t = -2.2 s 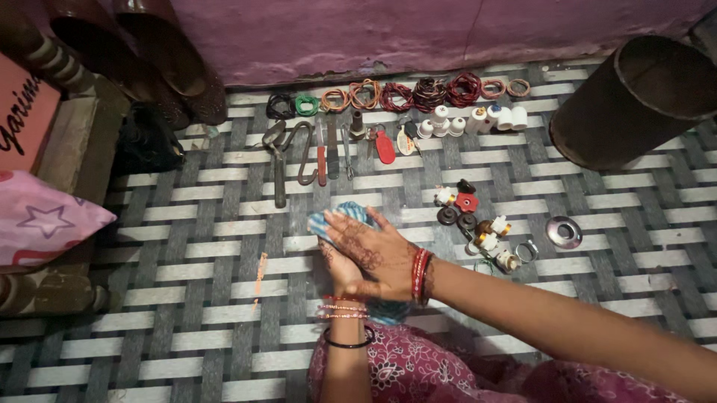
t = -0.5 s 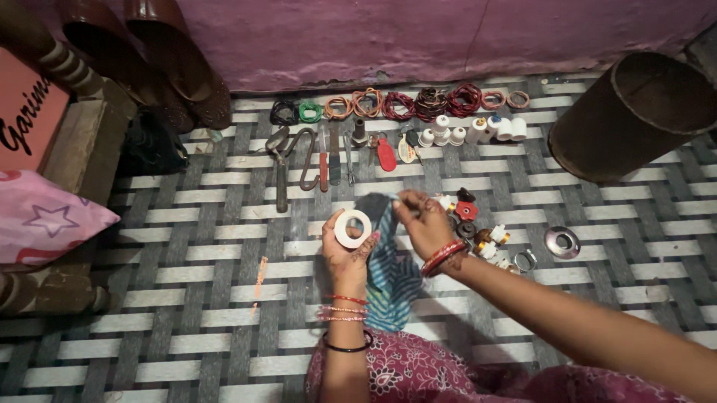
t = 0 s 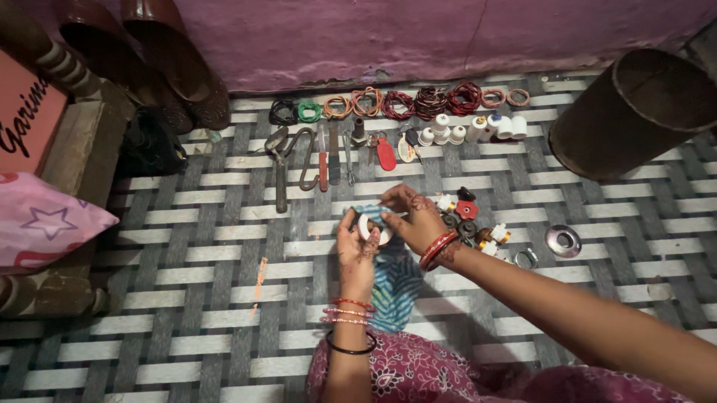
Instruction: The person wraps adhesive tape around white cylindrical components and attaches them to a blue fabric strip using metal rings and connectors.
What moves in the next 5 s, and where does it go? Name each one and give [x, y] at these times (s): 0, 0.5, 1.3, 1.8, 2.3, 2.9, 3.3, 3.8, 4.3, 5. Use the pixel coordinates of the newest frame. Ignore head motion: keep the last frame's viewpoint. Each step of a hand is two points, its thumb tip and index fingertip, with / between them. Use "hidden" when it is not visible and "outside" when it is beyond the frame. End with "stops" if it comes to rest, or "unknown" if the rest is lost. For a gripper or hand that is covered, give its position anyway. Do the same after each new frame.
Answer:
white tape roll: [373, 228] [367, 232] [359, 232] [360, 230] [363, 219] [365, 223] [352, 226] [340, 233] stops
blue striped cloth: [392, 274] [390, 275] [389, 283] [389, 283] [389, 278] [391, 275] [376, 251] [382, 275] [372, 270] [375, 273]
left hand: [375, 232]/[356, 213] [378, 236]/[370, 222] [346, 231]/[357, 221] [356, 230]/[363, 220] [358, 230]/[364, 226] [350, 225]/[356, 199] [329, 230]/[350, 210] [319, 230]/[342, 211] [323, 237]/[348, 221] [319, 237]/[351, 220]
right hand: [384, 213]/[384, 203] [371, 223]/[369, 212] [363, 239]/[343, 212] [367, 253]/[349, 204] [369, 240]/[382, 218] [385, 194]/[381, 208] [353, 257]/[352, 233] [368, 252]/[349, 241] [351, 257]/[345, 239] [346, 259]/[340, 243]

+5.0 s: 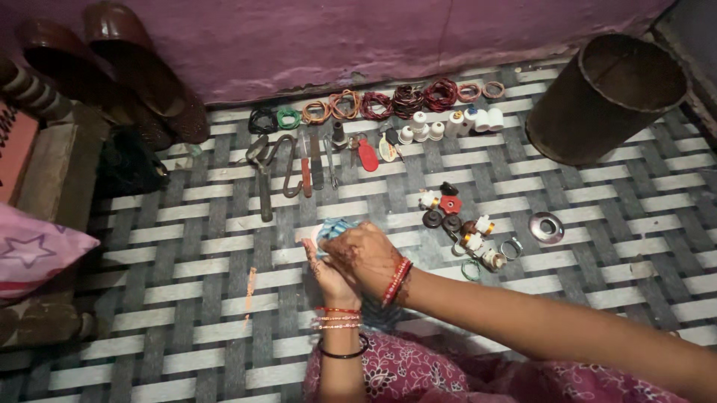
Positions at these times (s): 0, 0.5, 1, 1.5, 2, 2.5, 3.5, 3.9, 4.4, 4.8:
white tape roll: [322, 240] [323, 240] [324, 241] [326, 241] [337, 244] [329, 241] [328, 240] [335, 248] [330, 240] [345, 241]
blue striped cloth: [361, 274] [366, 276] [370, 282] [368, 286] [371, 290] [367, 280] [358, 254] [375, 290] [363, 271] [372, 281]
left hand: [303, 243]/[335, 223] [305, 239]/[332, 222] [307, 240]/[334, 223] [308, 241]/[335, 224] [325, 239]/[343, 232] [307, 244]/[332, 224] [308, 241]/[327, 226] [319, 242]/[336, 221] [312, 242]/[332, 224] [324, 232]/[352, 232]
right hand: [330, 263]/[324, 248] [339, 264]/[331, 247] [346, 266]/[329, 247] [335, 261]/[334, 250] [342, 236]/[339, 235] [337, 275]/[331, 224] [352, 306]/[338, 244] [335, 281]/[323, 222] [348, 300]/[334, 244] [373, 276]/[354, 243]

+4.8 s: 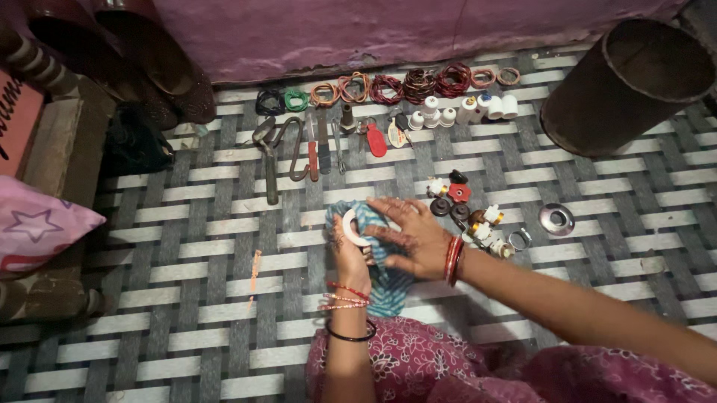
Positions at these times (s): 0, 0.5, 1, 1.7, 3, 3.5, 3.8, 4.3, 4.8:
white tape roll: [355, 227] [353, 222] [354, 230] [355, 229] [354, 225] [360, 238] [365, 236] [372, 228] [369, 223]
blue striped cloth: [381, 269] [384, 269] [387, 269] [387, 269] [387, 259] [389, 269] [389, 267] [392, 264] [397, 260]
left hand: [334, 217]/[363, 219] [333, 224]/[347, 209] [329, 220]/[360, 223] [332, 216]/[366, 220] [326, 223]/[344, 209] [329, 230]/[341, 217] [346, 221]/[362, 223] [355, 221]/[358, 212] [386, 227]/[378, 223]
right hand: [384, 263]/[365, 229] [374, 244]/[368, 230] [382, 248]/[376, 224] [379, 256]/[355, 225] [371, 209]/[365, 210] [365, 238]/[343, 224] [372, 228]/[364, 218] [377, 218]/[370, 202] [378, 209]/[370, 202]

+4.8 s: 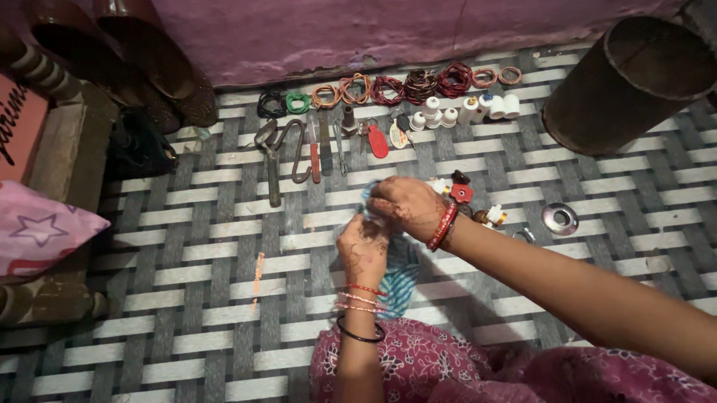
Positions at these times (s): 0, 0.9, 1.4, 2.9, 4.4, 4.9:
white tape roll: [370, 223] [365, 215] [377, 218] [374, 205] [383, 220] [383, 212]
left hand: [387, 227]/[378, 224] [376, 226]/[366, 217] [385, 227]/[375, 216] [373, 219]/[361, 201] [382, 220]/[369, 214] [397, 221]/[380, 205]
right hand: [378, 210]/[370, 203] [376, 209]/[367, 190] [386, 209]/[380, 200] [394, 191]/[403, 196] [402, 210]/[398, 215] [399, 203]/[394, 202]

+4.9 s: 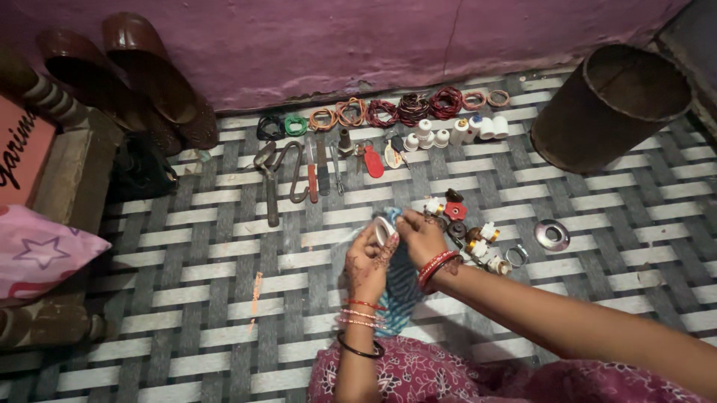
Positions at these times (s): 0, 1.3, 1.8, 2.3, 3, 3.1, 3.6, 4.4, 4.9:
white tape roll: [383, 231] [370, 228] [372, 227] [381, 231] [394, 237] [388, 228] [391, 238] [396, 247] [377, 242]
blue striped cloth: [399, 278] [397, 275] [394, 277] [396, 269] [416, 291] [411, 291] [419, 248] [402, 284] [396, 283]
left hand: [397, 240]/[380, 224] [366, 240]/[379, 235] [379, 246]/[372, 222] [394, 268]/[375, 228] [410, 256]/[382, 222] [406, 244]/[371, 215] [405, 251]/[381, 223] [405, 266]/[392, 231] [372, 236]/[380, 231]
right hand: [398, 221]/[393, 220] [388, 236]/[387, 216] [388, 238]/[381, 208] [390, 224]/[401, 210] [407, 260]/[409, 257] [404, 253]/[409, 255] [423, 210]/[437, 208] [400, 267]/[401, 254] [391, 280]/[386, 240]

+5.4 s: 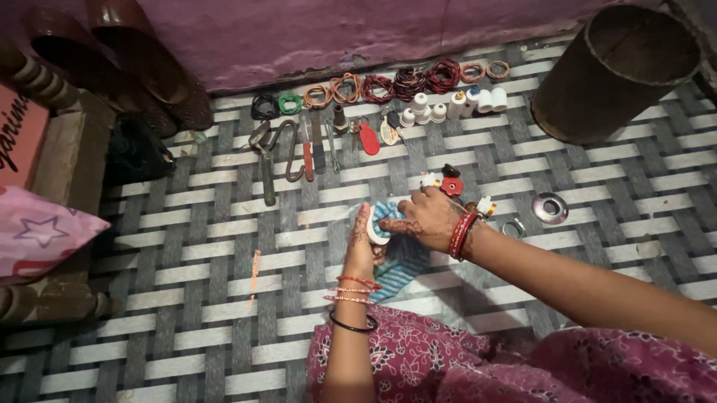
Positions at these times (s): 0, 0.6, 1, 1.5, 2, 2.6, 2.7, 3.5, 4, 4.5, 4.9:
white tape roll: [376, 226] [373, 222] [366, 224] [372, 219] [367, 220] [361, 206] [357, 213] [357, 209] [363, 212] [381, 223] [391, 245]
blue striped cloth: [399, 252] [400, 250] [389, 247] [391, 249] [389, 257] [385, 248] [382, 251] [394, 248] [403, 256] [434, 273] [485, 324]
left hand: [364, 207]/[378, 226] [362, 208]/[375, 217] [354, 207]/[371, 216] [360, 207]/[381, 208] [341, 210]/[364, 204] [346, 213]/[356, 203] [338, 215]/[352, 204] [358, 209]/[351, 208] [377, 222]/[349, 199] [395, 237]/[370, 208] [406, 261]/[374, 232]
right hand: [404, 224]/[380, 226] [387, 219]/[393, 226] [389, 257]/[375, 215] [381, 230]/[383, 219] [378, 253]/[363, 219] [366, 228]/[360, 202] [370, 240]/[360, 212] [409, 224]/[399, 207] [421, 225]/[407, 208] [474, 239]/[453, 216] [528, 283]/[490, 253]

